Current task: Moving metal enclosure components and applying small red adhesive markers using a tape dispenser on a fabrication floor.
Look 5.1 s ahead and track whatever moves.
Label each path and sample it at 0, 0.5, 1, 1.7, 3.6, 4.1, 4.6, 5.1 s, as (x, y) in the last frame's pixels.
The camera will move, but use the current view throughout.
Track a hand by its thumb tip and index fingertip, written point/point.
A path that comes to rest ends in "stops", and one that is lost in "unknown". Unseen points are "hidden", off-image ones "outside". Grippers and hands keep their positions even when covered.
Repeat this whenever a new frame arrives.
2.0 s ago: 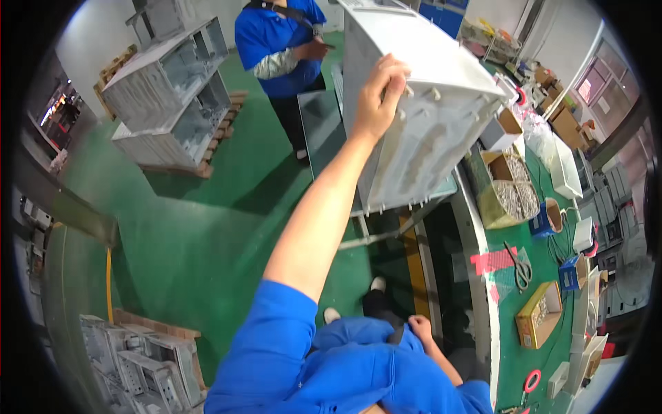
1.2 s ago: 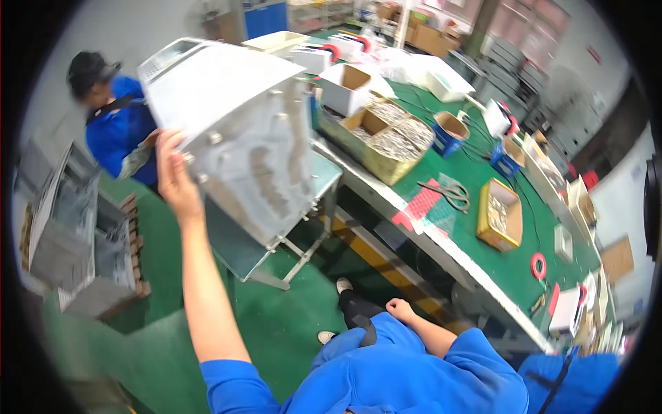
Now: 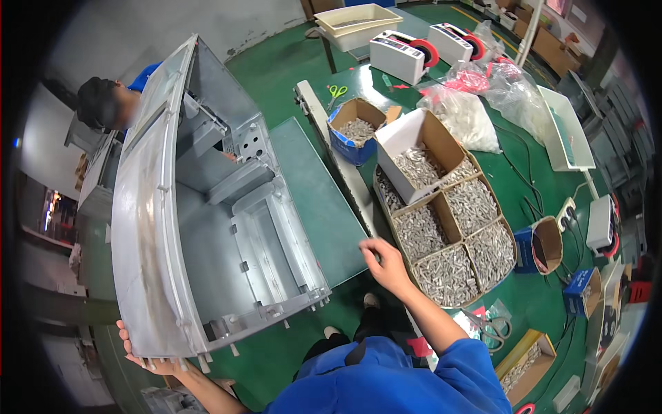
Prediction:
left hand: (131, 353)/(118, 329) (130, 363)/(112, 341) (130, 336)/(112, 336) (130, 350)/(128, 338) unknown
right hand: (367, 249)/(365, 242) (349, 120)/(352, 119) (361, 121)/(365, 122) (327, 220)/(327, 216) (259, 317)/(272, 313) (245, 331)/(261, 327) (248, 323)/(269, 320) (262, 335)/(277, 328)

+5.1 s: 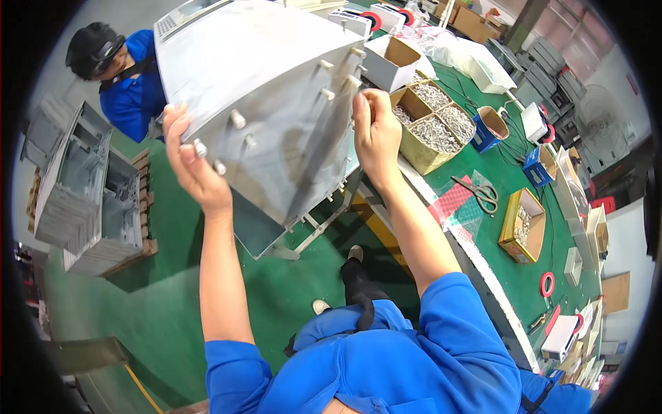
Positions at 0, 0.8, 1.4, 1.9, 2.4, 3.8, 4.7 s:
left hand: (181, 149)/(185, 116) (142, 206)/(131, 168) (139, 238)/(119, 187) (146, 191)/(138, 158) (142, 215)/(124, 173) (254, 296)/(253, 294) (248, 247)/(249, 244)
right hand: (357, 100)/(361, 104) (421, 138)/(424, 126) (425, 133)/(429, 131) (446, 126)/(438, 129) (432, 138)/(427, 140) (259, 285)/(254, 290) (259, 245)/(253, 240)

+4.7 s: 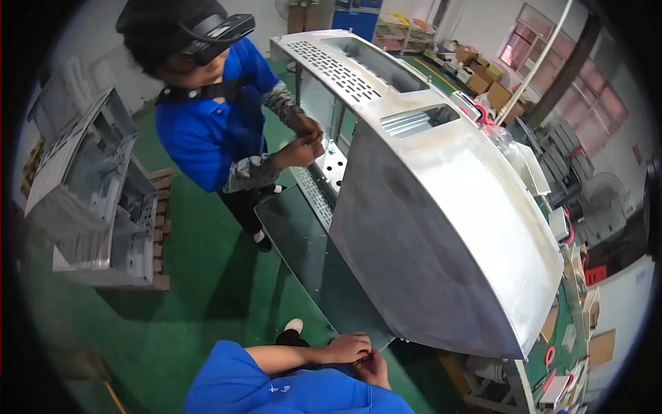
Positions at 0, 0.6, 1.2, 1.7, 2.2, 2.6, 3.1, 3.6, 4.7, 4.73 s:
handful of small grey plugs: hidden hidden hidden (491, 311) (498, 251) hidden hidden hidden hidden hidden
left hand: (366, 356)/(366, 353) (396, 378)/(398, 385) (444, 400)/(445, 407) (492, 302)/(494, 303) (501, 243)/(501, 241) (504, 238)/(503, 232) (504, 247)/(506, 247) (504, 260)/(506, 252) (497, 274)/(501, 271) (497, 275)/(501, 271)
right hand: (369, 351)/(362, 345) (401, 390)/(400, 384) (449, 411)/(453, 406) (499, 363)/(499, 361) (513, 351)/(515, 351) stops

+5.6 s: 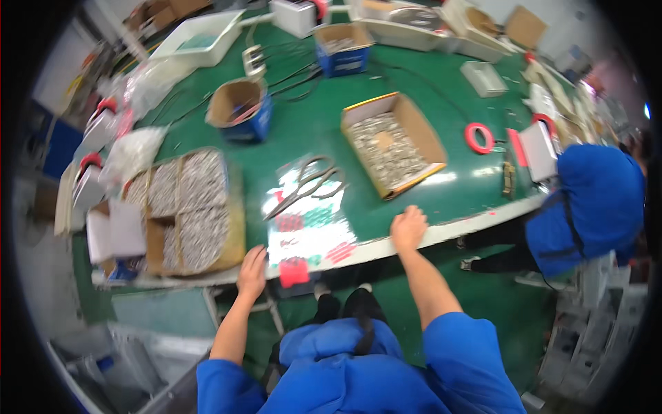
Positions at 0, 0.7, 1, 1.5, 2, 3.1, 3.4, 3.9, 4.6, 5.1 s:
left hand: (261, 263)/(264, 251) (276, 265)/(279, 251) (278, 266)/(278, 249) (290, 240)/(280, 221) (297, 223)/(281, 206) (314, 277)/(306, 243) (315, 272)/(307, 242) (313, 268)/(303, 239) (310, 263)/(300, 238) (310, 259)/(299, 235)
right hand: (403, 215)/(408, 212) (410, 213)/(413, 209) (409, 212)/(413, 209) (409, 213)/(413, 209) (410, 213)/(413, 209) (409, 213)/(413, 209) (409, 213)/(412, 210) (409, 213)/(413, 209) (408, 212)/(412, 210) (353, 200)/(351, 188)

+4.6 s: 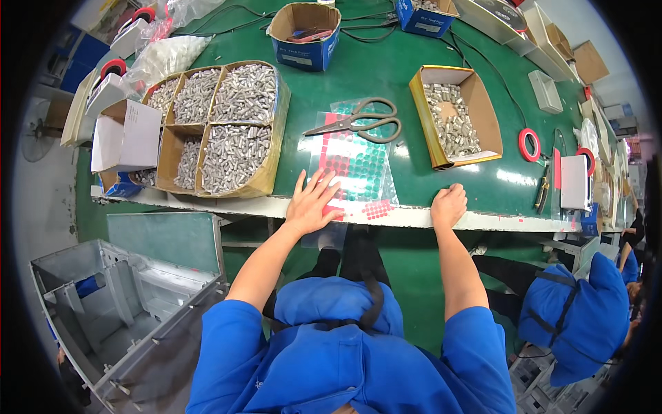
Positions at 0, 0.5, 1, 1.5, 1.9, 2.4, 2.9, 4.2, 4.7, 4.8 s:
small grey plug: hidden (401, 154) (397, 149) (362, 180) (345, 195) hidden hidden hidden hidden hidden
left hand: (340, 213)/(338, 183) (342, 209)/(337, 179) (337, 201)/(330, 176) (361, 193)/(355, 174) (344, 201)/(342, 192) (337, 202)/(334, 187) (285, 246)/(279, 234) (300, 291)/(292, 283) (362, 358)/(357, 357) (367, 359)/(362, 357)
right hand: (448, 190)/(452, 189) (402, 160)/(404, 147) (395, 149)/(396, 149) (368, 176)/(362, 178) (351, 190)/(344, 193) (365, 169)/(359, 168) (379, 29)/(374, 27) (404, 169)/(400, 160) (412, 160)/(411, 154) (409, 161)/(411, 154)

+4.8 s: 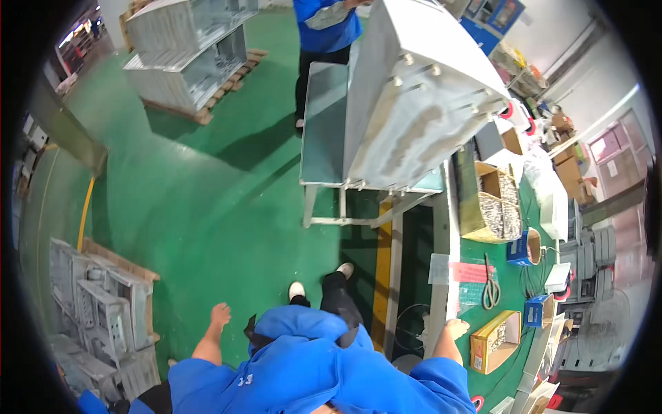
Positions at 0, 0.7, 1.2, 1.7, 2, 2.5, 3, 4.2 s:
left hand: (230, 311)/(229, 306) (352, 203)/(353, 204) (355, 184)/(356, 187) (358, 186)/(357, 189) (332, 230)/(329, 226) (281, 309)/(278, 304) (268, 327)/(267, 325) (261, 325)/(262, 324)

